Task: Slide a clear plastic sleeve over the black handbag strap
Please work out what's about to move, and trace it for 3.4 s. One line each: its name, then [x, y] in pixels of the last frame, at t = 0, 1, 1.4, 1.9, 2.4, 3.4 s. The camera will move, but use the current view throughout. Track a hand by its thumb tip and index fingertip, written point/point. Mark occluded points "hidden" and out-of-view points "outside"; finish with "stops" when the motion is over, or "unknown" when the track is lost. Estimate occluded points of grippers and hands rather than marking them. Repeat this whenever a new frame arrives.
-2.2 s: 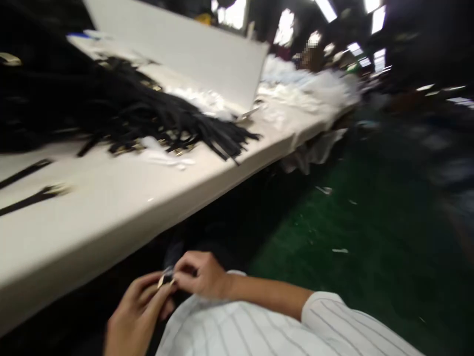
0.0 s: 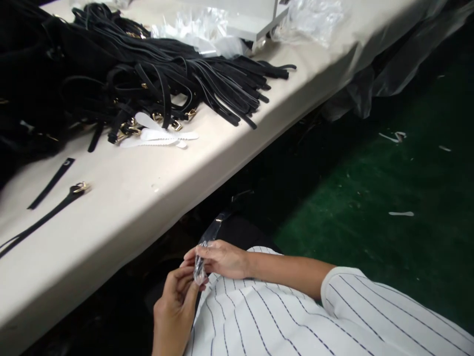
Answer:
black handbag strap with gold clasps: [199, 269] [203, 270] [201, 245] [191, 253] [199, 240] [188, 242]
clear plastic sleeve: [210, 235] [214, 229] [228, 209] [222, 220] [231, 209] [225, 213]
left hand: [199, 280]/[191, 272] [198, 283]/[199, 280] [194, 274]/[190, 278] [199, 259]/[197, 250] unknown
right hand: [201, 244]/[189, 260] [196, 242]/[190, 261] [219, 204]/[198, 218] [206, 223]/[187, 236] [219, 208]/[192, 222] [198, 222]/[165, 234]

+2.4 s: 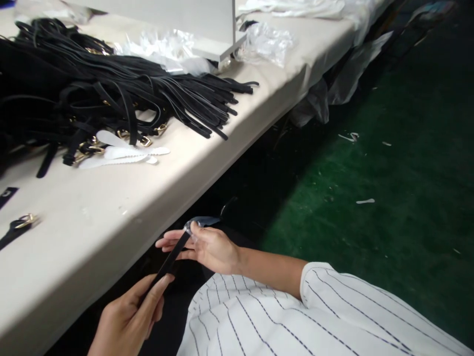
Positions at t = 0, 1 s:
black handbag strap with gold clasps: [171, 259] [156, 264]
clear plastic sleeve: [205, 221] [195, 227]
right hand: [192, 221]/[164, 241] [164, 240]/[128, 260]

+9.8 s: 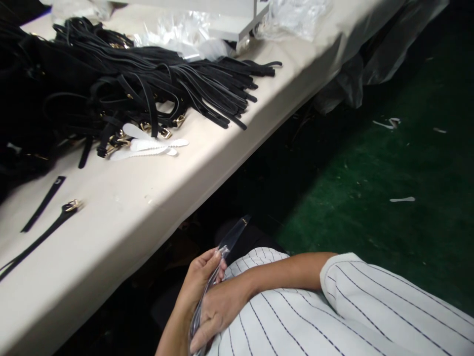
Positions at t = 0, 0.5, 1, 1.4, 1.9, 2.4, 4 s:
black handbag strap with gold clasps: [210, 283] [216, 272] [211, 270] [199, 295] [188, 311] [202, 291] [181, 282]
clear plastic sleeve: [218, 263] [218, 263] [215, 257] [201, 283] [197, 291] [203, 282] [180, 278]
left hand: [219, 249]/[225, 250] [212, 286]/[215, 299] [204, 279]/[216, 280] [196, 308]/[204, 311] [174, 304]/[205, 299] [205, 284]/[209, 283] [179, 297]/[193, 284]
right hand: outside/[215, 348] [213, 252]/[220, 272] [215, 348]/[216, 339] [201, 271]/[209, 287] [188, 305]/[203, 321] [200, 273]/[211, 290] [195, 333]/[208, 319]

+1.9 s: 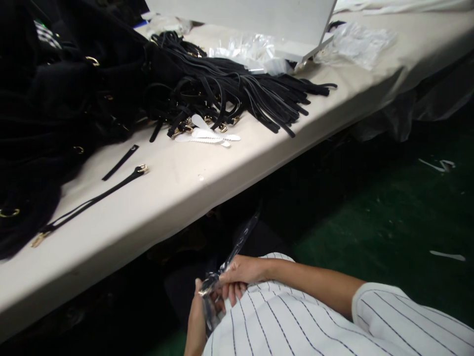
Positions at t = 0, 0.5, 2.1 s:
black handbag strap with gold clasps: [213, 285] [227, 272] [213, 256]
clear plastic sleeve: [222, 270] [229, 264] [213, 253]
left hand: [203, 275]/[225, 282] [231, 266]/[232, 268] [214, 267]/[221, 262]
right hand: [217, 278]/[226, 298] [229, 254]/[234, 275] [219, 305]/[233, 297]

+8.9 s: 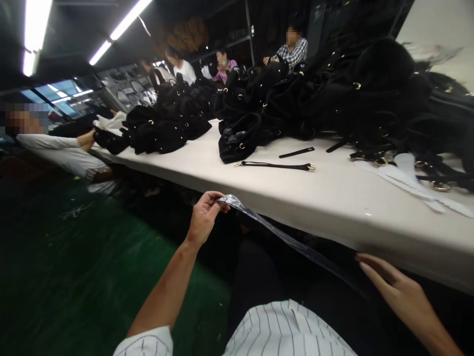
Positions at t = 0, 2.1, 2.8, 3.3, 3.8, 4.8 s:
black handbag strap with gold clasps: [281, 235] [271, 250] [268, 220] [288, 245] [273, 223] [319, 282]
clear plastic sleeve: [281, 235] [271, 250] [268, 220] [276, 228] [282, 234] [329, 296]
left hand: [225, 200]/[223, 197] [232, 200]/[232, 206] [263, 227]/[272, 209] [237, 285]/[255, 289] [214, 229]/[225, 205] [271, 253]/[273, 253]
right hand: [362, 263]/[359, 258] [322, 291]/[311, 273] [287, 223]/[269, 210] unknown

